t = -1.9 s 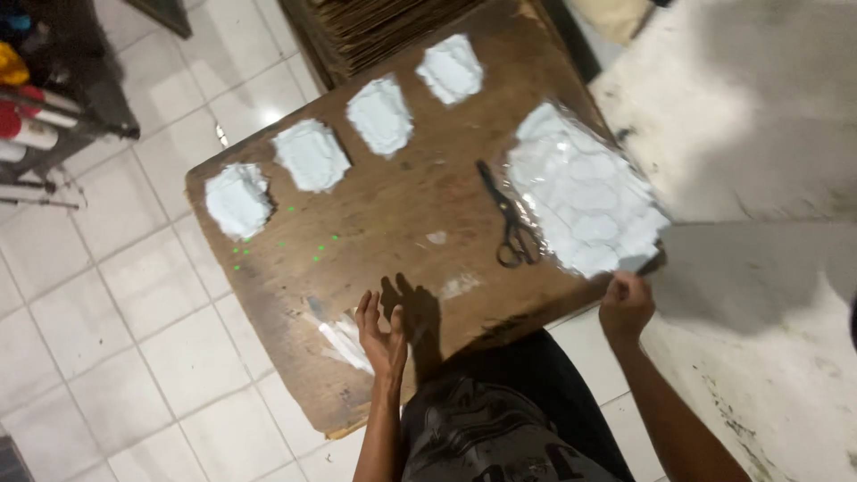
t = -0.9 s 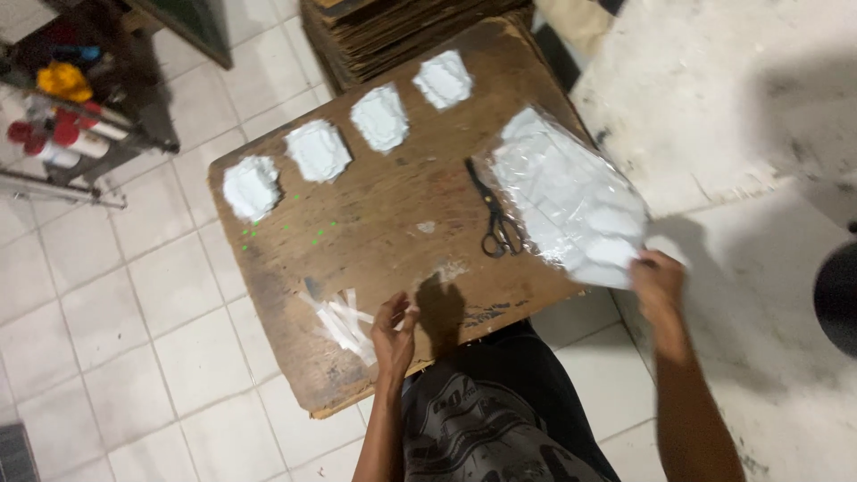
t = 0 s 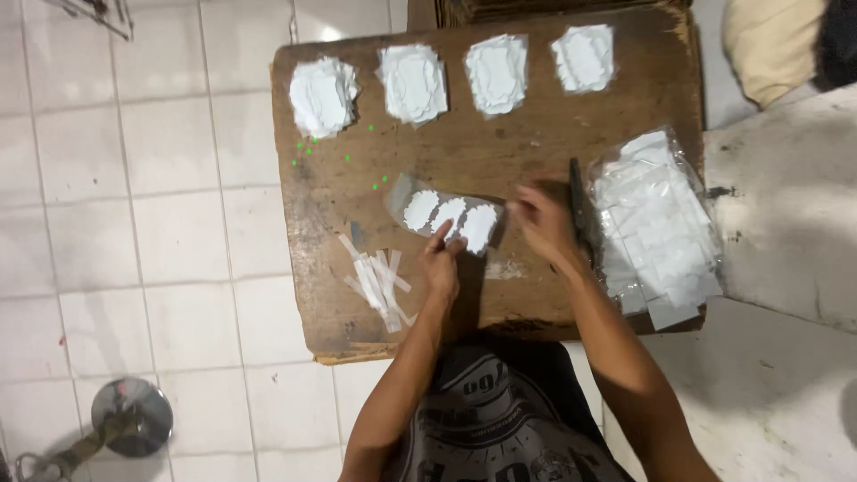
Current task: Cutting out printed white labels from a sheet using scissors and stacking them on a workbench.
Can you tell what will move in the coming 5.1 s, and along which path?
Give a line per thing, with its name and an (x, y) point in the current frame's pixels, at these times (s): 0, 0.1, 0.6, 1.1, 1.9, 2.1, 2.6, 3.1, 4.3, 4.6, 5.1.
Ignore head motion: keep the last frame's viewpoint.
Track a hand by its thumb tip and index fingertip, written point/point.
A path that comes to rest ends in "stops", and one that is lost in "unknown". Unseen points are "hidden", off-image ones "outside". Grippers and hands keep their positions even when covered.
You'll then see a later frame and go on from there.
black scissors: (580, 214) (580, 214) (581, 230) (525, 191) (507, 273) (496, 258) (496, 255) (495, 253) (503, 222) (514, 186) (527, 264)
sheet of scalloped oval white labels: (446, 216) (430, 213) (437, 215) (455, 212) (447, 204) (449, 200) (452, 199) (452, 201) (435, 219) (455, 214) (472, 196)
left hand: (467, 240)/(449, 220) (465, 235)/(447, 221) (465, 233)/(448, 220) (485, 226)/(469, 217) (473, 214)/(455, 205) (476, 209)/(456, 202) (479, 208)/(460, 199) (478, 211)/(459, 202) (475, 227)/(459, 217) (486, 223)/(475, 211) (485, 207)/(465, 197)
right hand: (509, 205)/(517, 187) (548, 241)/(560, 223) (568, 272)/(586, 240) (495, 227)/(524, 207) (516, 295)/(507, 288) (504, 280)/(499, 273) (500, 276)/(500, 270) (496, 277)/(499, 266) (499, 246)/(505, 230) (487, 225)/(521, 192) (538, 293)/(537, 277)

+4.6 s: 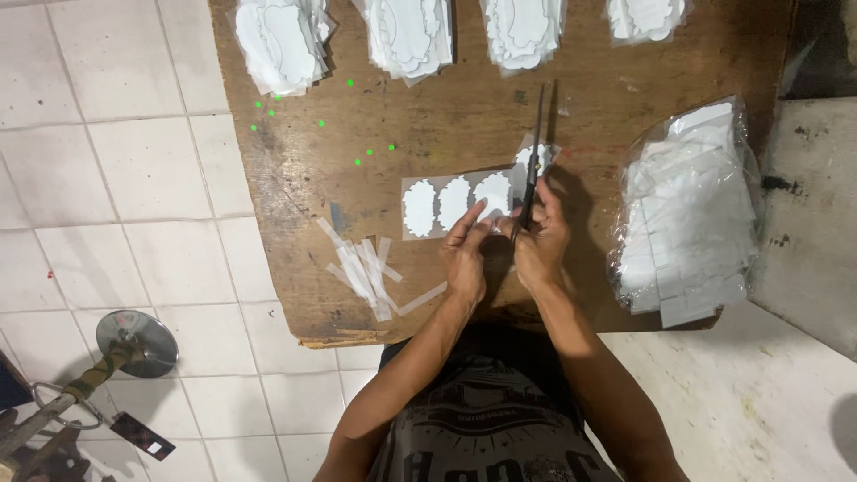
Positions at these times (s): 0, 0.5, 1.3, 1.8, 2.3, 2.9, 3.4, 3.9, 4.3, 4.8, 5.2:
black scissors: (532, 171) (537, 274) (514, 259) (514, 258) (512, 250) (515, 228) (545, 211) (567, 221) (520, 283) (520, 265) (518, 265)
sheet of scalloped oval white labels: (457, 202) (479, 181) (485, 183) (485, 185) (484, 188) (469, 193) (478, 190) (505, 182) (505, 183) (509, 186) (509, 190)
left hand: (493, 220)/(482, 202) (493, 199)/(470, 181) (500, 204)/(476, 184) (501, 204)/(477, 185) (502, 210)/(479, 190) (502, 218)/(478, 197) (505, 213)/(486, 190) (503, 203)/(484, 182) (504, 202)/(484, 182) (508, 205)/(490, 184) (509, 207)/(490, 186)
right hand: (494, 218)/(539, 179) (547, 313)/(547, 286) (515, 291)/(517, 270) (513, 293)/(518, 267) (514, 283)/(516, 260) (514, 252)/(515, 234) (527, 232)/(548, 207) (556, 254)/(574, 224) (531, 315)/(524, 293) (525, 298)/(524, 276) (518, 299)/(522, 275)

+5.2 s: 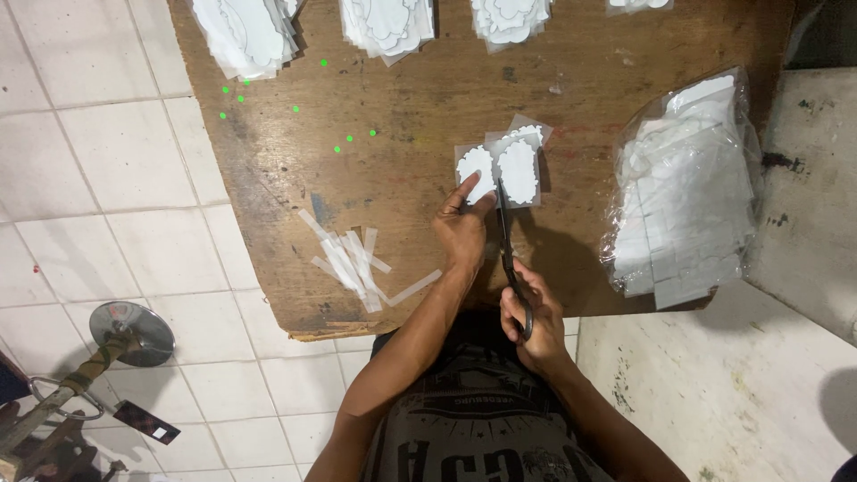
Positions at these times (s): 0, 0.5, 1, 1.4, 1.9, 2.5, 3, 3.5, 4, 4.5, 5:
black scissors: (508, 254) (504, 242) (500, 214) (599, 224) stops
sheet of scalloped oval white labels: (497, 175) (492, 179) (470, 182) (419, 218) (426, 258) (437, 206) (390, 184) (361, 187) (310, 177) (310, 148) (301, 156)
scalloped white label piece 1: (530, 134) (530, 134) (530, 134) (530, 134) (510, 157) (486, 209) (442, 207) (404, 204) (365, 186) (367, 152) (355, 159)
scalloped white label piece 2: (513, 166) (513, 166) (513, 166) (513, 166) (511, 169) (487, 218) (441, 212) (404, 204) (366, 185) (377, 146) (391, 4)
scalloped white label piece 3: hidden hidden (507, 170) (507, 170) (509, 171) (487, 221) (440, 215) (369, 89) (250, 17) stops
left hand: (497, 194)/(476, 172) (494, 200)/(474, 177) (486, 204)/(466, 181) (440, 237)/(402, 206) (449, 270)/(438, 261) (449, 209)/(457, 196) (437, 195)/(425, 200) (400, 199)/(389, 199) (362, 182)/(343, 176) (371, 141)/(341, 131) (358, 153)/(331, 145)
right hand: (508, 290)/(512, 263) (506, 275)/(507, 252) (501, 239)/(503, 221) (563, 245)/(595, 221) (503, 179)/(533, 119) (480, 229)/(494, 173) (463, 192)/(465, 178) (391, 94)/(393, 77) (325, 102)/(333, 91) (398, 149)/(401, 123) (414, 28)/outside

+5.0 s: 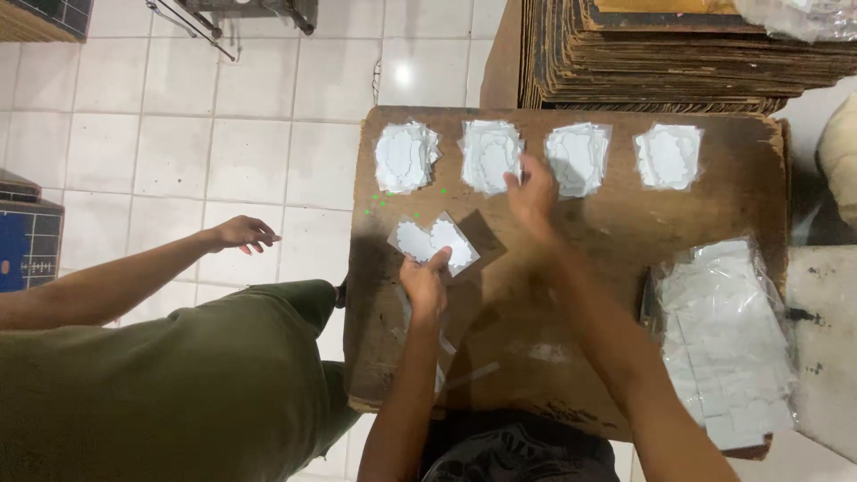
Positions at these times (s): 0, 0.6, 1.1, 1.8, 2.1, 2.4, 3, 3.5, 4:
sheet of scalloped oval white labels: (412, 240) (453, 229) (612, 211) (629, 191) (587, 153) (583, 150) hidden hidden hidden
scalloped white label piece 1: (453, 246) (574, 158) (583, 151) hidden hidden hidden hidden hidden hidden
left hand: (452, 245)/(432, 238) (471, 238)/(469, 244) (600, 205)/(571, 197) (589, 182)/(564, 156) (588, 175)/(560, 153) (605, 187)/(567, 160) (485, 294)/(467, 270) (488, 360)/(467, 335) (497, 372)/(481, 345)
right hand: (507, 175)/(519, 159) (582, 166)/(599, 155) (609, 236)/(618, 230) (625, 214)/(632, 209) (586, 184)/(593, 170) (594, 238)/(601, 229) (713, 422)/(721, 427) (724, 385)/(747, 392) (732, 396)/(766, 406)

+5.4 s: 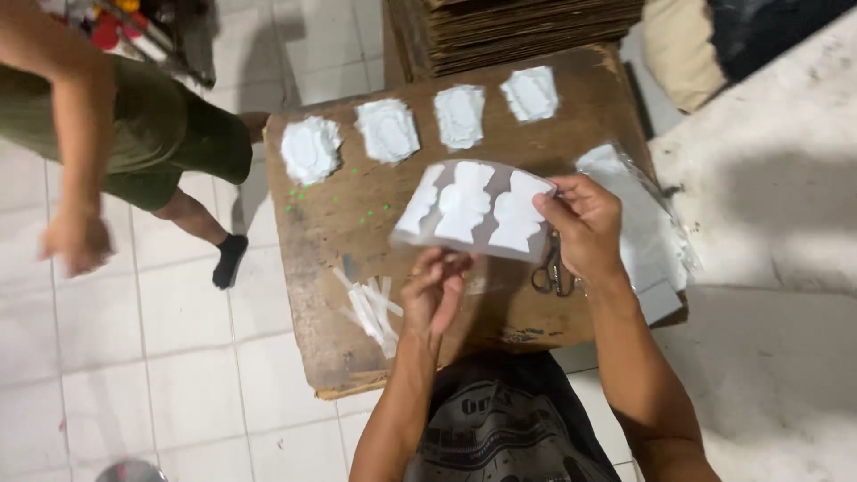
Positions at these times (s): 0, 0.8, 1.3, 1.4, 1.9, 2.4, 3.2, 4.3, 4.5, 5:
black scissors: (553, 261) (553, 261) (553, 261) (553, 261) (553, 261) (553, 261) (544, 257) (487, 275) (487, 276) (486, 266)
sheet of figure-shaped white labels: (475, 210) (441, 241) (416, 297) (404, 298) (416, 228) (416, 236) stops
left hand: (443, 271)/(439, 248) (455, 256)/(443, 244) (415, 278)/(430, 270) (412, 276)/(427, 266) (433, 257)/(448, 245) (465, 241)/(454, 232) stops
right hand: (535, 199)/(542, 181) (491, 239)/(494, 227) (464, 238)/(469, 219) (456, 243)/(466, 233) (473, 215)/(474, 203) (478, 214)/(483, 198) (541, 289)/(545, 264) (490, 285)/(485, 291) (488, 288)/(485, 291) (488, 278)/(484, 281)

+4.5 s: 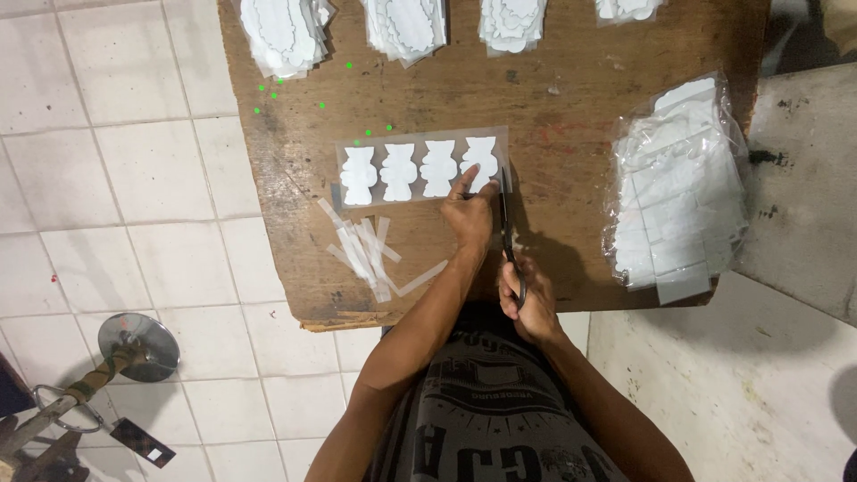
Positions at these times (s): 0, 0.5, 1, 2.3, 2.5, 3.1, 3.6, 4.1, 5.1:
black scissors: (508, 241) (509, 227) (512, 206) (378, 203) (402, 191) (518, 191) (544, 184) (519, 204) (501, 276)
sheet of figure-shaped white labels: (420, 166) (423, 172) (427, 178) (252, 322) (290, 310) (450, 207) (470, 186) (458, 181) (447, 145)
left hand: (495, 182)/(474, 165) (496, 188)/(476, 170) (501, 193)/(481, 175) (266, 369)/(230, 332) (280, 363)/(269, 328) (459, 256)/(447, 222) (481, 252)/(449, 223) (498, 246)/(484, 230) (487, 217)/(466, 197)
right hand: (507, 261)/(501, 254) (508, 246)/(502, 242) (514, 225)/(511, 233) (419, 234)/(395, 196) (414, 238)/(419, 195) (490, 239)/(520, 204) (502, 226)/(542, 193) (496, 246)/(522, 215) (504, 294)/(502, 282)

